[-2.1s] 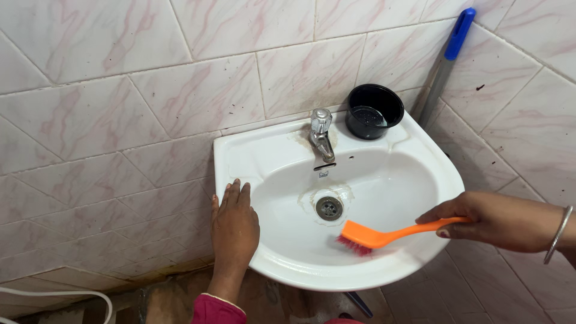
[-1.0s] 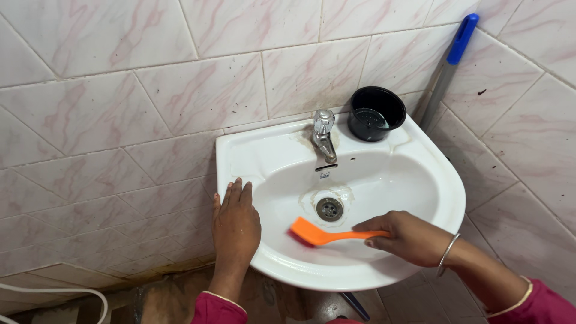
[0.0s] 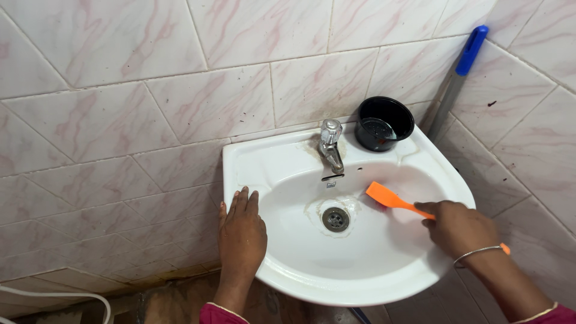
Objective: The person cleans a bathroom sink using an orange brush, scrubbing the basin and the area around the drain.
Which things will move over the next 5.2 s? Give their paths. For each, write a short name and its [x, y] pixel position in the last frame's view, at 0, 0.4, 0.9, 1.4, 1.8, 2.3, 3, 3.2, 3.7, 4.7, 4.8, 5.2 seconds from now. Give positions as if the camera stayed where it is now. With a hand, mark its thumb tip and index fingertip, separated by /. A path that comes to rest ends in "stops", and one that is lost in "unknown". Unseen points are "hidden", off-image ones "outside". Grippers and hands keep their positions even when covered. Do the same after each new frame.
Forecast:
orange scrub brush with red bristles: [427, 212] [337, 240] [340, 241] [359, 234] [347, 226] [364, 233] [414, 213] [402, 224] [449, 212] [448, 229] [470, 205] [463, 206]
right hand: [429, 223]/[419, 207] [345, 250]/[336, 237] [346, 249]/[336, 238] [363, 240]/[352, 230] [343, 233]/[334, 225] [368, 239]/[358, 234] [410, 220]/[402, 214] [400, 231]/[389, 224] [446, 219]/[436, 212] [450, 234]/[434, 230] [479, 210]/[465, 208] [476, 212]/[455, 208]

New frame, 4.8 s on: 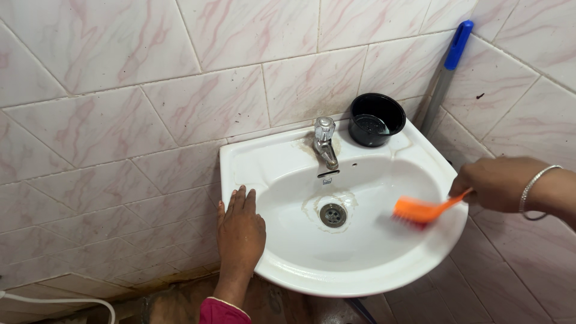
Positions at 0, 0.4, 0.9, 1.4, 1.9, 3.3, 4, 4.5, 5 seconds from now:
orange scrub brush with red bristles: [463, 196] [457, 198] [406, 174] [413, 172] [445, 174] [434, 187] [448, 195] [448, 199] [393, 196]
right hand: [471, 201]/[458, 200] [469, 203]/[449, 200] [412, 179]/[398, 175] [415, 178]/[402, 174] [445, 180]/[439, 174] [432, 194]/[430, 182] [453, 207]/[448, 191] [454, 212]/[440, 199] [392, 200]/[382, 199]

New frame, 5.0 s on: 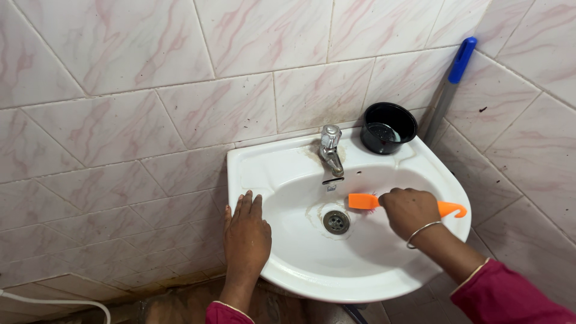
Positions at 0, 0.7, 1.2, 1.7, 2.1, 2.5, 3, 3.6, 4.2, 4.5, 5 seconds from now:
orange scrub brush with red bristles: [398, 204] [352, 240] [374, 246] [392, 242] [343, 200] [338, 204] [388, 217] [430, 199] [438, 206] [451, 186] [458, 179]
right hand: [396, 208]/[386, 206] [361, 242]/[346, 238] [382, 251]/[365, 247] [399, 243]/[382, 243] [352, 211]/[344, 199] [344, 215]/[333, 208] [386, 221]/[377, 212] [422, 200]/[418, 198] [429, 214]/[424, 211] [447, 193]/[441, 191] [451, 190]/[447, 187]

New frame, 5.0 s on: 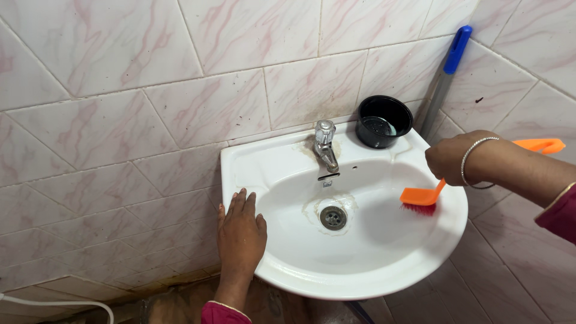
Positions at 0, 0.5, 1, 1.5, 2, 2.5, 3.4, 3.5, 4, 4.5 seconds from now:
orange scrub brush with red bristles: [454, 173] [441, 195] [416, 217] [407, 220] [409, 220] [416, 219] [425, 210] [426, 212] [436, 208] [458, 196]
right hand: [447, 185]/[442, 181] [440, 206]/[430, 203] [418, 236]/[396, 227] [407, 234]/[397, 227] [404, 226]/[393, 218] [404, 228]/[394, 219] [416, 219]/[407, 210] [415, 220]/[408, 214] [428, 215]/[421, 211] [451, 202]/[437, 197]

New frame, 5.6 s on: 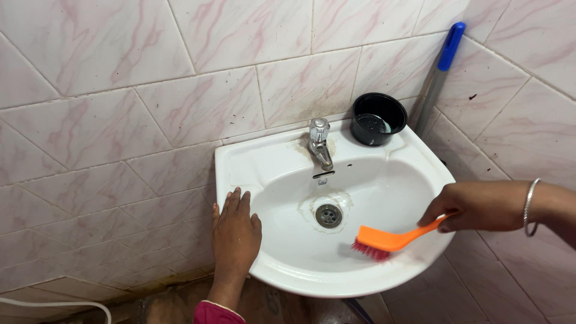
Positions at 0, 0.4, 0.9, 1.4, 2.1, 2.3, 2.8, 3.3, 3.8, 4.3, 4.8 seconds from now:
orange scrub brush with red bristles: [434, 224] [416, 216] [431, 198] [429, 209] [406, 215] [348, 239] [373, 227] [412, 214] [393, 226] [387, 233] [357, 248]
left hand: [253, 215]/[245, 193] [253, 215]/[245, 193] [253, 216]/[245, 194] [253, 216]/[245, 194] [253, 216]/[245, 194] [253, 216]/[244, 194] [253, 215]/[245, 194] [253, 216]/[245, 195] [254, 215]/[245, 194] [253, 216]/[244, 194] [306, 236]/[292, 208]
right hand: [445, 229]/[430, 223] [427, 226]/[406, 207] [444, 209]/[425, 191] [440, 223]/[424, 201] [411, 228]/[403, 207] [353, 253]/[342, 230] [376, 238]/[368, 215] [422, 230]/[411, 207] [406, 237]/[394, 221] [399, 247]/[390, 229] [371, 269]/[349, 235]

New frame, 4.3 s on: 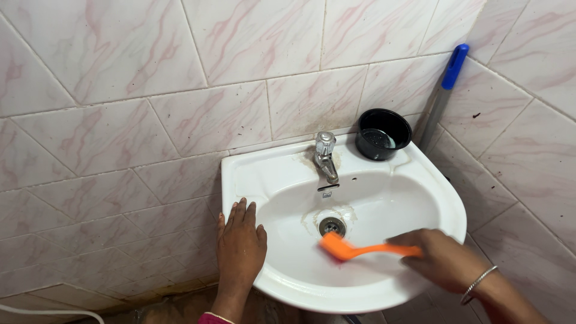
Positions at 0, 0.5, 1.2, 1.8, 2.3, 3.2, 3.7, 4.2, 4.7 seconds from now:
orange scrub brush with red bristles: [392, 248] [363, 263] [287, 250] [347, 223] [349, 221] [312, 243] [331, 227] [350, 231] [366, 243]
left hand: [259, 227]/[251, 205] [312, 249]/[298, 221] [285, 259]/[291, 246] [356, 236]/[355, 227] [361, 227]/[359, 218] [316, 249]/[323, 243] [337, 229]/[337, 226] [358, 233]/[357, 230] [371, 246]/[368, 247]
right hand: [404, 263]/[395, 244] [377, 284]/[355, 249] [425, 223]/[427, 210] [422, 225]/[424, 212] [425, 223]/[428, 213] [434, 214]/[434, 215] stops

